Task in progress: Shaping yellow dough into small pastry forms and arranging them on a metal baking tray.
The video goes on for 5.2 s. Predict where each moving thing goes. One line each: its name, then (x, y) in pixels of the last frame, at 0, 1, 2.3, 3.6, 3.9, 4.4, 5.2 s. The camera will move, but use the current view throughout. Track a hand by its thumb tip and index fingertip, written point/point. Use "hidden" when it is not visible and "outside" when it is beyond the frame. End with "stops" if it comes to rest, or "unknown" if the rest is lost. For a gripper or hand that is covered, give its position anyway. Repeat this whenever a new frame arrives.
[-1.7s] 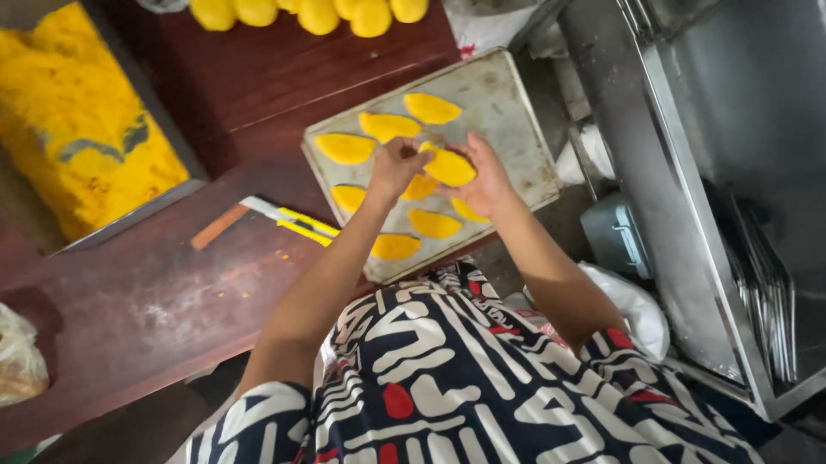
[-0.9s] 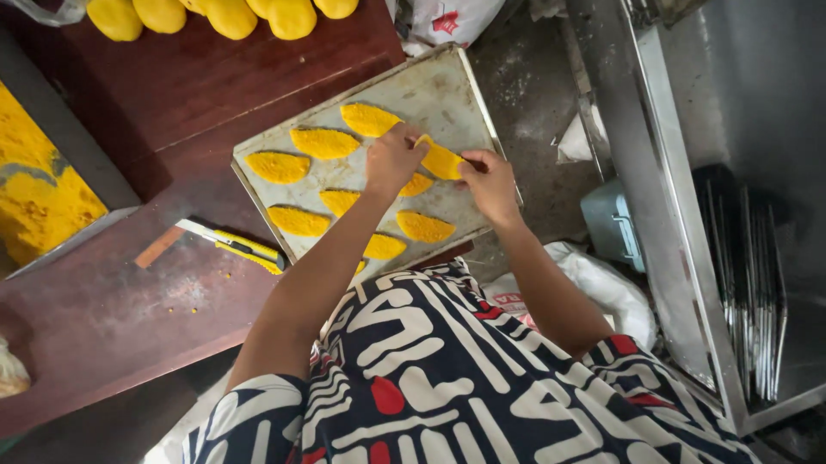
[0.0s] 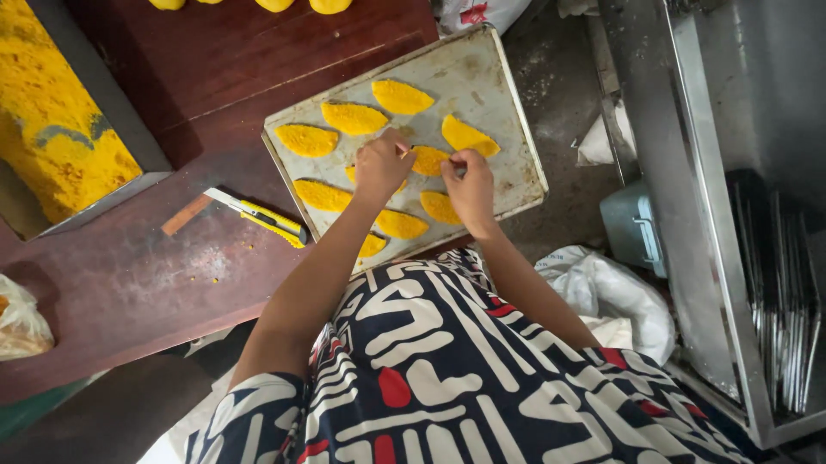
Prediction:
round yellow dough piece: hidden hidden hidden (207, 29) outside (131, 102) (160, 281)
left hand: (411, 155)/(403, 148) (433, 209)/(425, 198) (454, 135)/(444, 128) (271, 222)/(242, 198) (157, 327)/(120, 320) (63, 349)/(35, 346) (58, 323)/(32, 317)
right hand: (444, 163)/(454, 160) (469, 220)/(480, 213) (486, 149)/(496, 145) (384, 142)/(377, 118) (193, 3)/outside (166, 91)/(139, 60) (179, 265)/(177, 257)

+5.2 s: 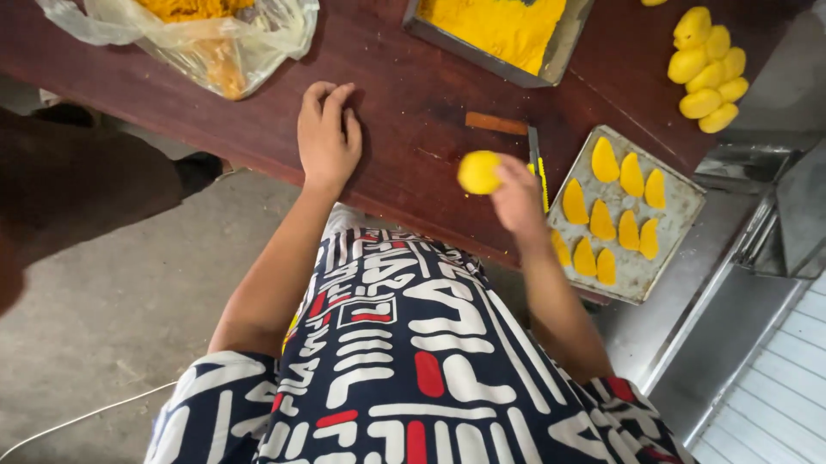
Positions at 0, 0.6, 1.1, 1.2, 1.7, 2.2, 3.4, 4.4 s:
round yellow dough piece: (480, 171) (430, 176) (426, 177) (426, 174) (436, 171) (448, 162) (452, 197) (442, 182)
yellow utility knife: (537, 168) (537, 168) (537, 168) (537, 168) (537, 168) (537, 168) (529, 171) (495, 216)
left hand: (349, 113)/(348, 88) (349, 114)/(348, 91) (347, 109)/(346, 85) (343, 108)/(343, 86) (415, 194)/(429, 148) (427, 198)/(440, 151) (470, 246)/(465, 197) (428, 212)/(449, 166)
right hand: (492, 169)/(484, 157) (437, 136)/(447, 108) (407, 124)/(428, 87) (412, 113)/(435, 73) (462, 171)/(479, 130) (427, 213)/(447, 168) (534, 199)/(548, 186) (491, 228)/(520, 204)

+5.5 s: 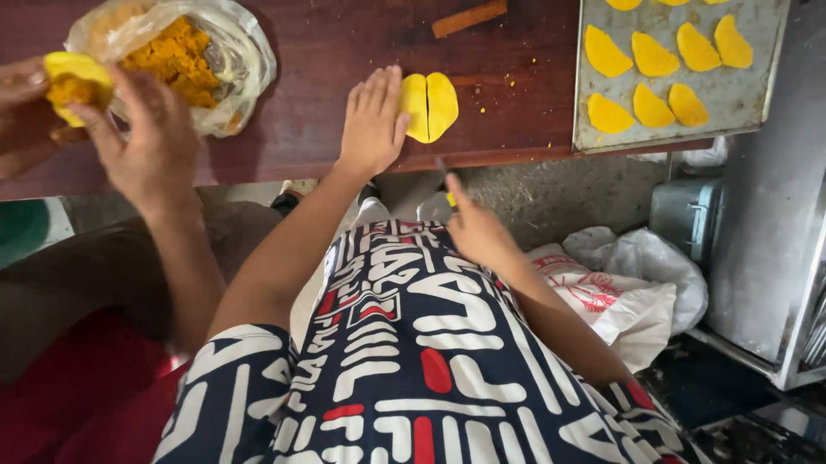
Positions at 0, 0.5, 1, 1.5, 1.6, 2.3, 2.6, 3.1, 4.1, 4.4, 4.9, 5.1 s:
yellow half-moon dough piece: (441, 106) (444, 104) (440, 108) outside outside outside outside outside (696, 115) (698, 110) stops
yellow half-moon dough piece: (413, 107) (403, 118) (356, 140) (324, 132) (323, 133) (366, 113) (357, 102) stops
yellow utility knife: (450, 196) (519, 88) stops
left hand: (406, 116)/(396, 69) (418, 112)/(414, 96) (372, 136)/(361, 127) (313, 108)/(303, 95) (303, 106)/(292, 92) (345, 89)/(338, 75) (347, 69)/(329, 29) outside (746, 85)/(730, 80) (745, 83)/(747, 66) (510, 79)/(506, 55) (349, 84)/(330, 69)
right hand: (455, 211)/(461, 161) (463, 85)/(458, 55) (444, 87)/(435, 69) outside outside outside outside outside (751, 113)/(743, 107) (750, 113)/(760, 110) (732, 75)/(750, 49) (628, 78)/(633, 52)

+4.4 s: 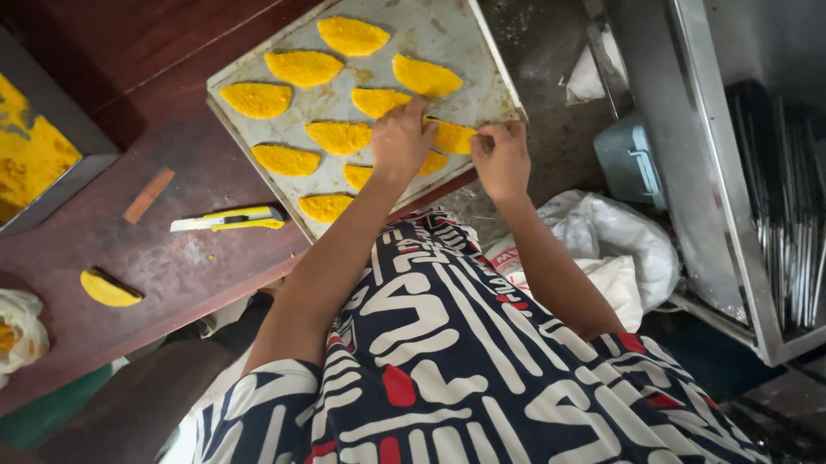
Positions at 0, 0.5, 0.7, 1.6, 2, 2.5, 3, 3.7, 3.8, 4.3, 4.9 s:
yellow half-moon dough piece: (110, 287) (110, 287) (110, 287) outside outside outside outside (209, 228) (181, 211) (59, 159) (80, 174)
left hand: (434, 124)/(424, 109) (155, 263)/(131, 253) (66, 305)/(40, 306) (12, 322)/outside (8, 313)/outside (4, 312)/outside (15, 326)/outside (140, 247)/(125, 220) (118, 231)/(99, 212) outside (10, 186)/(25, 179)
right hand: (475, 140)/(484, 132) (346, 171)/(333, 150) (222, 238)/(202, 221) outside outside outside outside (161, 204)/(145, 229) (127, 187)/(110, 218) outside (15, 147)/(23, 171)

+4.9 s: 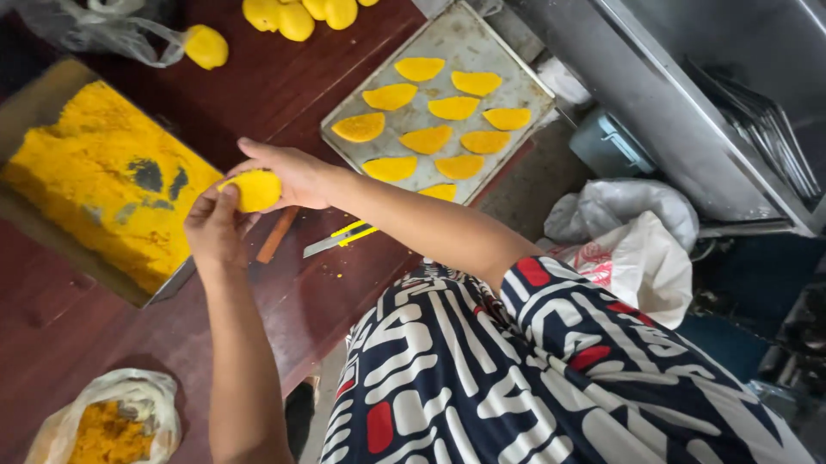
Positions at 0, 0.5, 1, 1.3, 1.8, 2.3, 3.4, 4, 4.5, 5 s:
yellow half-moon dough piece: (253, 189) (469, 132) (529, 93) stops
yellow utility knife: (343, 237) (343, 237) (343, 237) (343, 237) (343, 237) (343, 237) (346, 228) (338, 213) (351, 219) (351, 219)
round yellow dough piece: hidden hidden hidden hidden hidden hidden (290, 318) (288, 313) (291, 335) (279, 328)
left hand: (226, 187)/(231, 184) (453, 115)/(447, 113) (522, 76)/(516, 75) (528, 72)/(520, 65) (516, 90)/(513, 56) (362, 248)/(342, 236) (313, 309)/(273, 310) (296, 326)/(244, 352) (213, 386)/(164, 403) (199, 387)/(153, 402)
right hand: (244, 142)/(224, 182) (486, 104)/(465, 110) (556, 79)/(550, 79) (552, 89)/(555, 83) (559, 82)/(558, 63) (354, 12)/outside (353, 252)/(328, 227) (332, 247)/(316, 218) (232, 333)/(212, 294) (218, 320)/(191, 287)

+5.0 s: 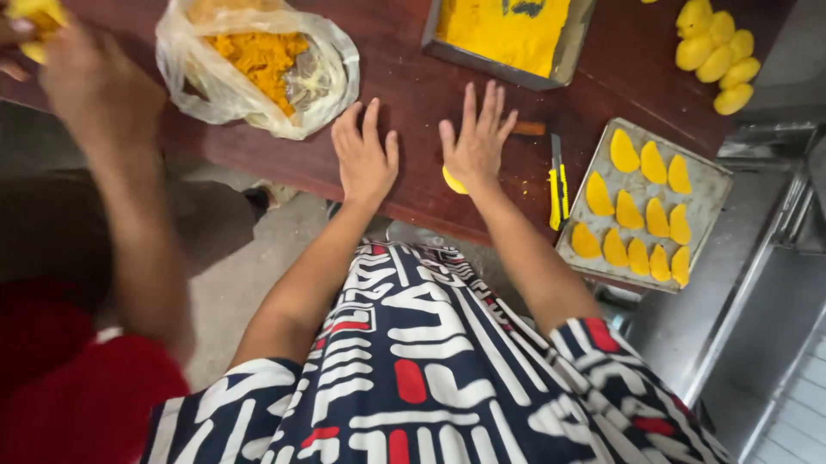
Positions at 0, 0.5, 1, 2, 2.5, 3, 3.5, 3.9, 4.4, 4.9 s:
round yellow dough piece: (458, 175) (455, 180) (468, 166) (477, 162) (475, 169) (479, 168) (482, 172) (488, 170) (473, 161) (476, 169)
left hand: (392, 134)/(372, 99) (388, 142)/(368, 110) (392, 136)/(373, 102) (454, 224)/(473, 183) (464, 227)/(475, 182) (469, 209)/(477, 163) (475, 201)/(475, 149) (503, 198)/(496, 141) (527, 199)/(521, 141) (507, 219)/(500, 164)
right hand: (448, 117)/(481, 80) (446, 110)/(477, 76) (471, 80)/(492, 67) (452, 221)/(478, 183) (462, 221)/(486, 183) (470, 207)/(499, 169) (493, 189)/(520, 157) (565, 195)/(591, 177) (560, 204)/(584, 185) (552, 196)/(574, 179)

